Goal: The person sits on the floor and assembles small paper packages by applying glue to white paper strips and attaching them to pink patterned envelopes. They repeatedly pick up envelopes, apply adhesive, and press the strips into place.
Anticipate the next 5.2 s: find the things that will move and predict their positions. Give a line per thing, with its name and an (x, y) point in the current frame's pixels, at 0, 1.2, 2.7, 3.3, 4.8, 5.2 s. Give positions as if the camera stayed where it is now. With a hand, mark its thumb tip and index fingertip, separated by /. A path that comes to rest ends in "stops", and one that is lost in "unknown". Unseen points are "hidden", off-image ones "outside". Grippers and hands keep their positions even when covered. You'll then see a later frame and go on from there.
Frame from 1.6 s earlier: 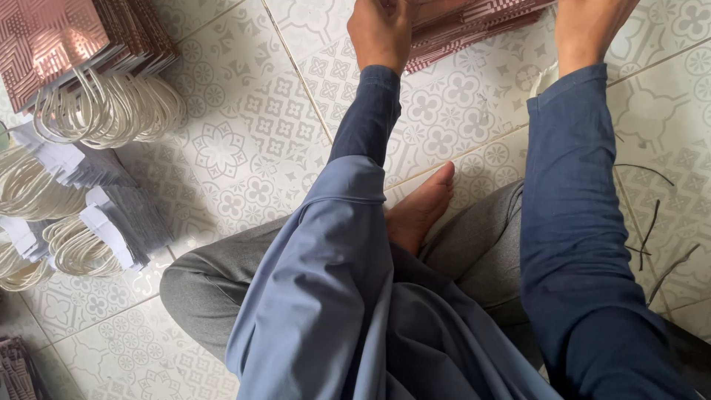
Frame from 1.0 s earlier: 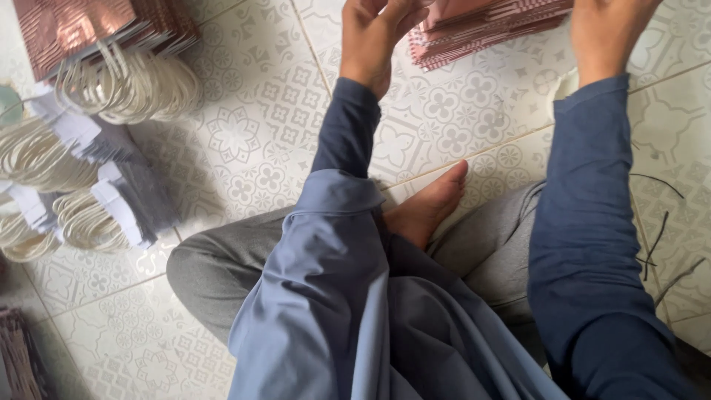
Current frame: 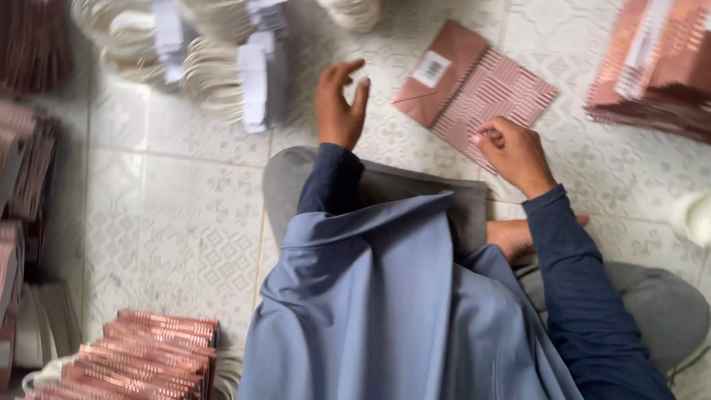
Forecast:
white cord handle with paper strip: hidden (237, 56) (631, 158) (647, 173) (653, 192) (653, 188)
white cord handle with paper strip: hidden (192, 64) outside stops
left hand: (360, 83)/(357, 65) (182, 80)/(179, 73) (608, 180)/(632, 145) (640, 167)/(644, 172) (650, 185)/(654, 194) (643, 178)/(648, 188)
right hand: (475, 140)/(477, 134) (278, 83)/(283, 54) outside outside outside outside

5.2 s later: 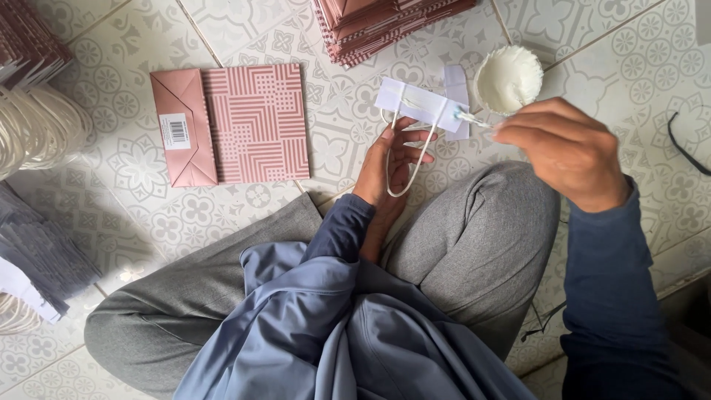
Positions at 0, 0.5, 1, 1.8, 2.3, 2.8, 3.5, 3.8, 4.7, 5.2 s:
white cord handle with paper strip: (416, 122) (412, 122) (412, 122) (353, 116) (340, 118) stops
white cord handle with paper strip: (454, 91) (454, 91) (454, 91) (454, 91) (454, 91) (472, 108) (453, 150) (462, 154) (451, 158) (429, 150)
thin glue stick with blue tip: (480, 122) (419, 109) (470, 120) (522, 86) (521, 89) (526, 93) (480, 144) (487, 132) (499, 120) (534, 101)
left hand: (392, 127)/(415, 122) (390, 131)/(414, 120) (388, 129)/(410, 123) (322, 121)/(340, 121) (406, 140)/(396, 87) (433, 130)/(427, 89) (427, 144)/(411, 109) (430, 147)/(416, 112) (428, 142)/(407, 111) (416, 140)/(392, 110)
right hand: (502, 128)/(495, 131) (446, 115)/(433, 126) (492, 115)/(486, 120) (550, 79)/(544, 79) (549, 81)/(544, 81) (565, 80)/(566, 77) (506, 151)/(494, 156) (530, 111)/(519, 120) (555, 107)/(555, 103) (589, 114)/(582, 115)

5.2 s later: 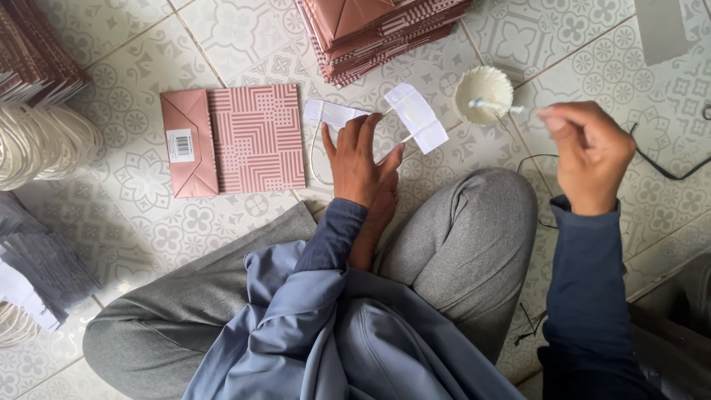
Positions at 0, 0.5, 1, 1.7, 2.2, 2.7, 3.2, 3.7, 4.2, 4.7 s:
pink patterned paper bag: (233, 140) (233, 140) (233, 140) (233, 140) (233, 137) (186, 144) (168, 143) stops
white cord handle with paper strip: (405, 123) (403, 132) (404, 133) (466, 130) (426, 128) (296, 168) (296, 140) (298, 145) stops
left hand: (403, 144)/(380, 118) (398, 153)/(377, 126) (399, 156)/(379, 129) (388, 165)/(349, 131) (314, 148)/(270, 117) (248, 158)/(243, 153) (237, 156)/(235, 157) (251, 154)/(249, 151) (254, 155)/(250, 144) (254, 156)/(251, 144)
right hand: (548, 114)/(542, 115) (533, 115)/(532, 108) (536, 105)/(530, 102) (428, 124)/(429, 122) (409, 129)/(404, 111) (301, 156)/(297, 150) (294, 122)/(293, 120) (298, 126)/(296, 128) stops

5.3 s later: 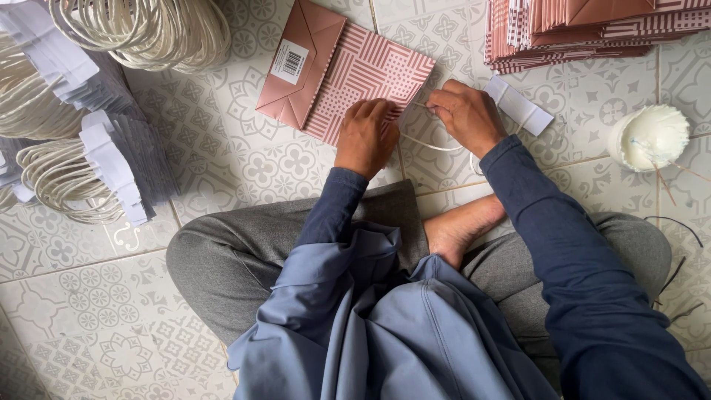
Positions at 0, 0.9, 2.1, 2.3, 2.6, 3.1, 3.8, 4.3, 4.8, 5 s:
pink patterned paper bag: (345, 81) (353, 66) (341, 146) (341, 146) (336, 131) (333, 142) (348, 104) (342, 91) (340, 79) (342, 75)
white cord handle with paper strip: (515, 113) (515, 113) (515, 113) (515, 113) (515, 113) (515, 113) (517, 124) (510, 145) (421, 120) (415, 128)
white cord handle with paper strip: (422, 127) (429, 125) (436, 147) (436, 147) (428, 138) (443, 149) (424, 141) (389, 113) stops
left hand: (393, 124)/(395, 108) (419, 98)/(427, 63) (355, 75)/(355, 54) (362, 107)/(344, 80) (365, 142)/(349, 127) (299, 126)/(302, 116) (395, 139)/(399, 128) (365, 126)/(370, 99) stops
right hand: (434, 108)/(432, 108) (439, 106)/(437, 100) (434, 74)/(435, 73) (430, 69)/(429, 42) (414, 81)/(420, 66) (372, 188)/(362, 179) (479, 142)/(492, 128) (546, 154)/(547, 137) (448, 119)/(443, 109) (439, 118)/(431, 109)

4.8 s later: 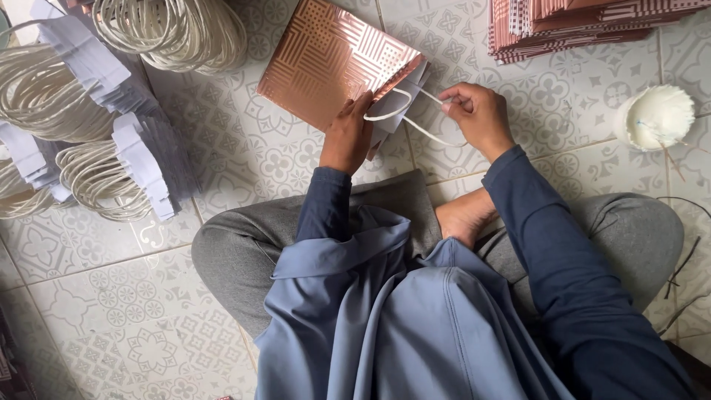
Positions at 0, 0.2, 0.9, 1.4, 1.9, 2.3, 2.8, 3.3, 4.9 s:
pink patterned paper bag: (340, 69) (341, 66) (343, 62) (343, 65) (353, 72) (349, 54) (346, 36) (352, 52) (344, 57)
white cord handle with paper strip: (420, 111) (415, 120) (410, 125) (413, 128) (414, 130) (422, 130) stops
white cord handle with paper strip: (387, 104) (389, 104) (400, 108) (408, 114) (416, 121) (420, 126) stops
left hand: (364, 121)/(372, 93) (368, 120)/(372, 90) (373, 117)/(376, 93) (377, 121)/(376, 96) (377, 124)/(375, 85) (438, 54)/(437, 28) (442, 56)/(439, 27) (439, 58)/(440, 25) (418, 90)/(413, 54)
right hand: (446, 108)/(440, 99) (436, 108)/(429, 99) (435, 110)/(429, 113) (433, 113)/(421, 111) (433, 110)/(425, 113) (433, 100)/(442, 111) (451, 109)/(439, 97) (434, 116)/(440, 111) (436, 68)/(431, 49)

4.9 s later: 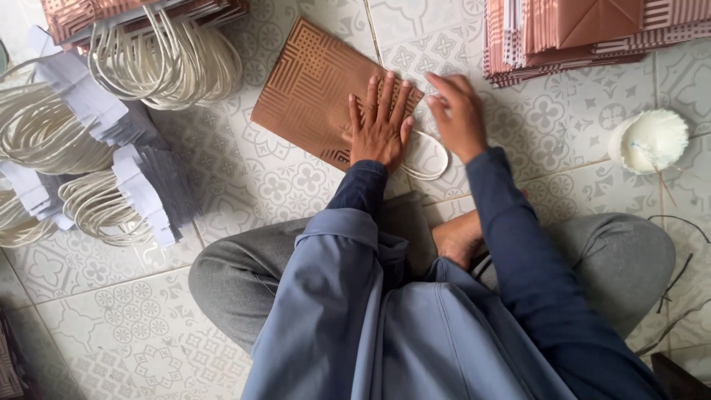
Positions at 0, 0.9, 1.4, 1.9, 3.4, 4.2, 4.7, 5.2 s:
pink patterned paper bag: (337, 98) (373, 83) (107, 21) (105, 6) outside hidden hidden hidden
white cord handle with paper strip: (420, 158) (435, 163) (148, 78) (144, 70) hidden hidden hidden hidden
white cord handle with paper strip: (419, 153) (435, 158) (147, 73) (144, 65) hidden hidden hidden hidden
pink patterned paper bag: (633, 19) (633, 19) (633, 19) (633, 19) (612, 3) (335, 128) stops
left hand: (411, 120)/(406, 85) (365, 156)/(329, 137) (63, 26)/(56, 22) (67, 30)/(22, 15) (443, 44)/(436, 2) (196, 172)/(172, 155) (106, 235)/(85, 234) (76, 241)/(57, 233)
right hand: (429, 100)/(424, 81) (445, 75)/(456, 63) outside outside (702, 27)/outside (310, 197)/(297, 178) (150, 221)/(154, 204) (142, 218)/(143, 208)

